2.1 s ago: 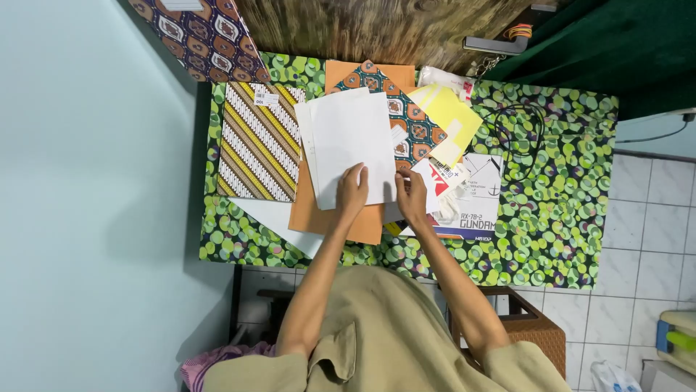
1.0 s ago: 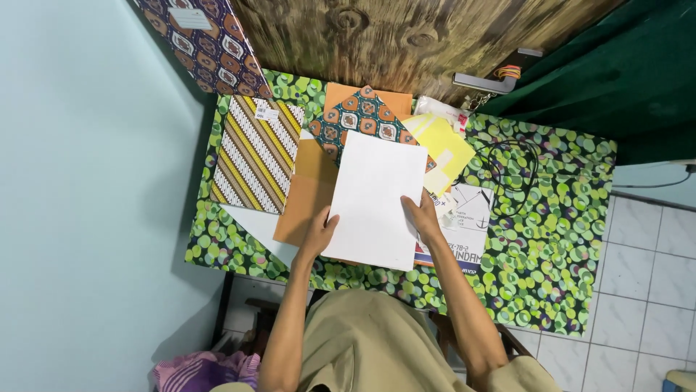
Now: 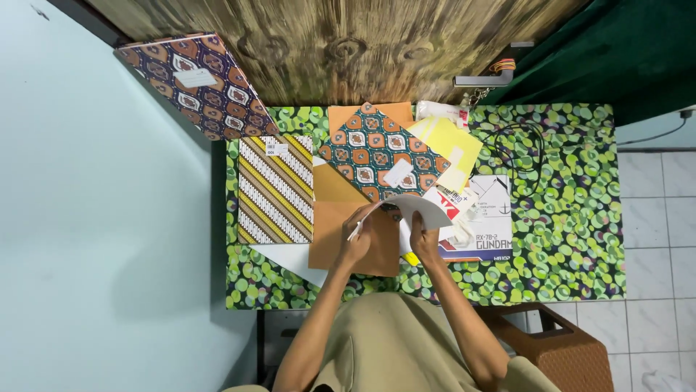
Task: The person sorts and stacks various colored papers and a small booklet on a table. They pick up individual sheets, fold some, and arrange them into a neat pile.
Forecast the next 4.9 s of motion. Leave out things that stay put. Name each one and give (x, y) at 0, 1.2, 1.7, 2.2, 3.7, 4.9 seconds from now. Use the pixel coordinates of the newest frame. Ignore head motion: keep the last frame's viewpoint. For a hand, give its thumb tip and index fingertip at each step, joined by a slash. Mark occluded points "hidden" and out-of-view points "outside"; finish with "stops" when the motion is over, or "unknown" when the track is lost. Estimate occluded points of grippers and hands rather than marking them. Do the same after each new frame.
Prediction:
stack of white paper sheets: (400, 207) (404, 203) (403, 209) (403, 211) (293, 210) (291, 210)
left hand: (366, 214)/(381, 206) (368, 218)/(374, 214) (361, 223)/(373, 218) (360, 223)/(370, 219) (265, 216)/(257, 206) (381, 261)/(375, 243)
right hand: (416, 214)/(414, 200) (427, 210)/(419, 203) (424, 215)/(414, 208) (423, 217)/(413, 209) (353, 229)/(351, 226) (401, 242)/(412, 233)

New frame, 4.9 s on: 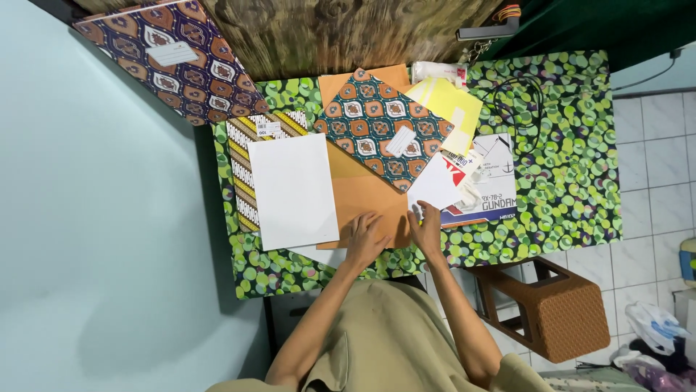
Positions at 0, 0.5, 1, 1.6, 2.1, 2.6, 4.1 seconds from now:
bunch of bright yellow label sheets: (450, 112) (450, 112) (454, 114) (494, 133) (379, 171) (343, 206) (325, 208)
left hand: (390, 234)/(383, 217) (411, 224)/(402, 211) (413, 212)/(408, 201) (399, 207)/(396, 197) (357, 194)/(364, 188) (325, 205)/(328, 212) (310, 223)/(313, 210)
right hand: (408, 213)/(419, 203) (435, 183)/(442, 177) (451, 150)/(446, 152) (492, 162)/(489, 160) (422, 202)/(413, 198) (368, 210)/(368, 199) (346, 209)/(339, 192)

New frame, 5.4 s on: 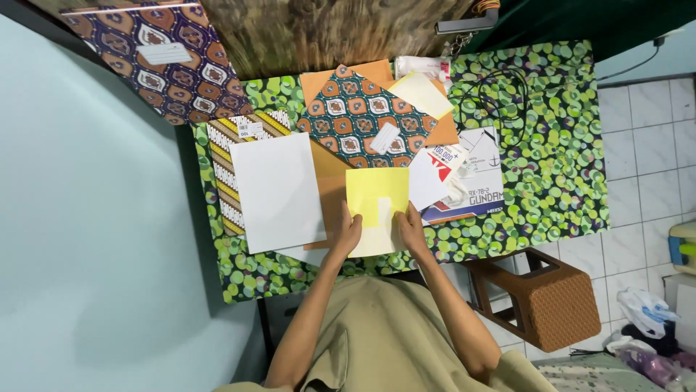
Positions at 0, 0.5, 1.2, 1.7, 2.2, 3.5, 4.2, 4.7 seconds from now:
bunch of bright yellow label sheets: (377, 211) (479, 195) (495, 187) (499, 185) (502, 189) (502, 189) (502, 189) (488, 190)
pale cream label sheet with yellow edges: (421, 95) (421, 95) (421, 95) (421, 95) (421, 95) (434, 89) (500, 154) (484, 197)
left hand: (361, 218)/(344, 203) (447, 211)/(449, 211) (470, 204)/(466, 205) (472, 203)/(468, 202) (478, 201)/(472, 208) (428, 178)/(429, 181) (481, 171)/(450, 142) (472, 200)/(467, 200)
right hand: (398, 210)/(395, 196) (492, 199)/(484, 190) (502, 190)/(497, 182) (502, 187)/(500, 181) (500, 187)/(501, 175) (469, 101)/(469, 104) (545, 149)/(544, 148) (501, 191)/(510, 178)

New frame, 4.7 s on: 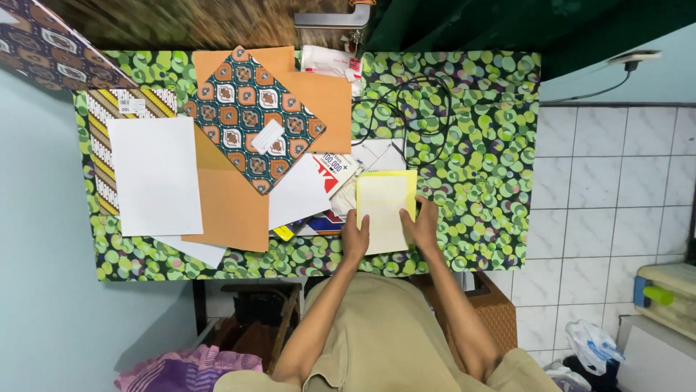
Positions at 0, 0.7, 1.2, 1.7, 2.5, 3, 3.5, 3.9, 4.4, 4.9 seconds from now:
bunch of bright yellow label sheets: (387, 207) (397, 206) (386, 205) (387, 209) (429, 197) (428, 190) hidden hidden hidden hidden
pale cream label sheet with yellow edges: (385, 213) (396, 210) (385, 206) (386, 210) (425, 198) (424, 192) stops
left hand: (367, 215)/(363, 214) (375, 215)/(376, 210) (375, 211)/(386, 202) (373, 212)/(387, 205) (417, 203)/(404, 180) (416, 202)/(409, 185) (374, 203)/(373, 191) (316, 209)/(314, 198) (252, 204)/(253, 196) (258, 200)/(262, 188)
right hand: (402, 210)/(416, 197) (413, 211)/(414, 207) (403, 206)/(397, 203) (404, 209)/(394, 206) (441, 201)/(450, 187) (429, 205)/(440, 188) (393, 204)/(393, 189) (342, 208)/(340, 195) (272, 199)/(281, 182) (280, 175)/(286, 173)

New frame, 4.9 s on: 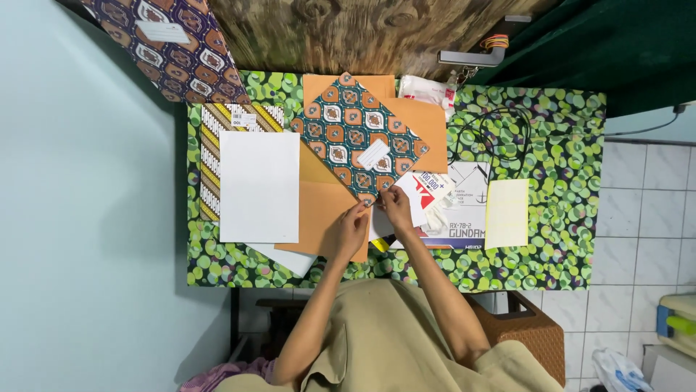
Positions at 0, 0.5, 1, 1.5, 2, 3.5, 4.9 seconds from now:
orange-brown envelopes: (324, 220) (324, 220) (324, 220) (323, 218) (327, 230) (360, 228) (336, 213)
single white paper sheet: (398, 208) (398, 208) (398, 208) (398, 208) (398, 208) (400, 203) (418, 212)
left hand: (365, 213)/(365, 202) (364, 214)/(362, 203) (360, 224)/(356, 211) (363, 261)/(357, 220) (335, 249)/(348, 233) (334, 222)/(335, 220) (305, 212)/(306, 203)
right hand: (381, 190)/(382, 189) (383, 179)/(386, 187) (379, 198)/(379, 199) (362, 223)/(366, 230) (376, 226)/(376, 238) (415, 218)/(416, 219) (448, 236)/(447, 241)

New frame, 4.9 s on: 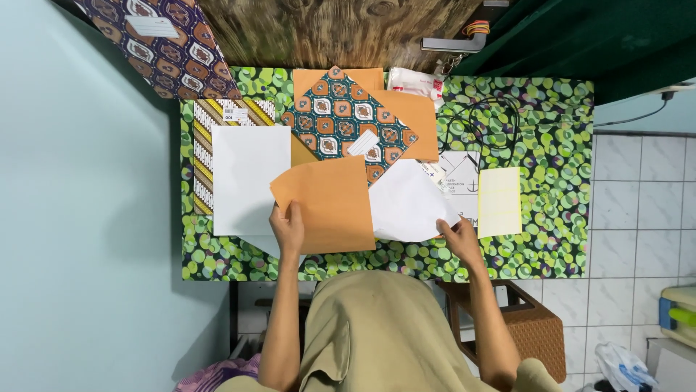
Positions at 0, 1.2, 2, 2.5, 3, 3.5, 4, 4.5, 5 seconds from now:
orange-brown envelopes: (327, 205) (349, 232) (387, 207) (365, 200) (376, 202) (365, 206) (362, 203) (359, 200) (365, 200)
single white paper sheet: (409, 203) (453, 174) (397, 175) (415, 184) (383, 198) (369, 198) stops
orange-brown envelope: (412, 123) (412, 123) (412, 123) (412, 123) (412, 123) (412, 123) (412, 123) (426, 123) (466, 155)
left hand: (295, 203)/(297, 194) (316, 222)/(322, 222) (338, 200)/(350, 200) (333, 185)/(320, 174) (348, 190)/(341, 178) (347, 200)/(337, 185) (352, 196)/(332, 187) (340, 200)/(335, 190) (344, 194)/(335, 183)
right hand: (439, 225)/(438, 230) (486, 176)/(481, 178) (447, 186)/(461, 166) (395, 192)/(397, 197) (410, 190)/(408, 182) (410, 181)/(415, 178) (427, 145)/(436, 146) (446, 144)/(446, 142) (511, 181)/(512, 185)

